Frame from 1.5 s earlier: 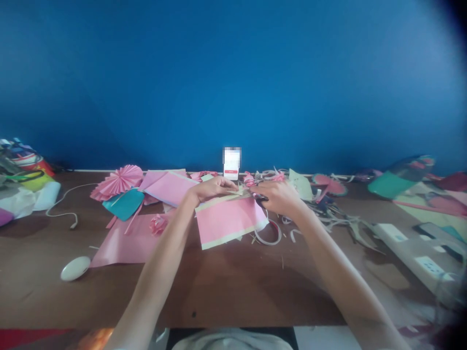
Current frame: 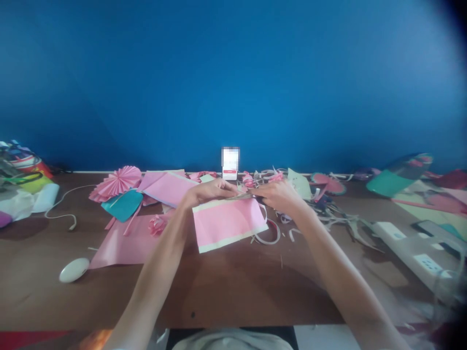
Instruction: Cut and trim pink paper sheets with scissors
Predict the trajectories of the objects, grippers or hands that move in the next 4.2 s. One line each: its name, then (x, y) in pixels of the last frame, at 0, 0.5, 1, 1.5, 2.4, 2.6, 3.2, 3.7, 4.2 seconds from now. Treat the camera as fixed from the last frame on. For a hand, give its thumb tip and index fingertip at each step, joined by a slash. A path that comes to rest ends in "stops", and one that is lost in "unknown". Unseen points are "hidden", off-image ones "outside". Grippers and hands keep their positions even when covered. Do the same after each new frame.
black-handled scissors: (253, 195) (256, 189) (256, 188) (258, 185) (256, 193) stops
left hand: (237, 197)/(240, 198) (235, 198)/(234, 201) (233, 215)/(234, 211) (237, 204)/(236, 204) (236, 194)/(237, 193) stops
right hand: (268, 195)/(251, 193) (271, 192)/(254, 184) (267, 192)/(253, 185) (259, 192)/(252, 184) (270, 194)/(253, 190) (269, 194)/(253, 191) (270, 193)/(255, 193) (266, 195)/(252, 193) (266, 196)/(251, 193)

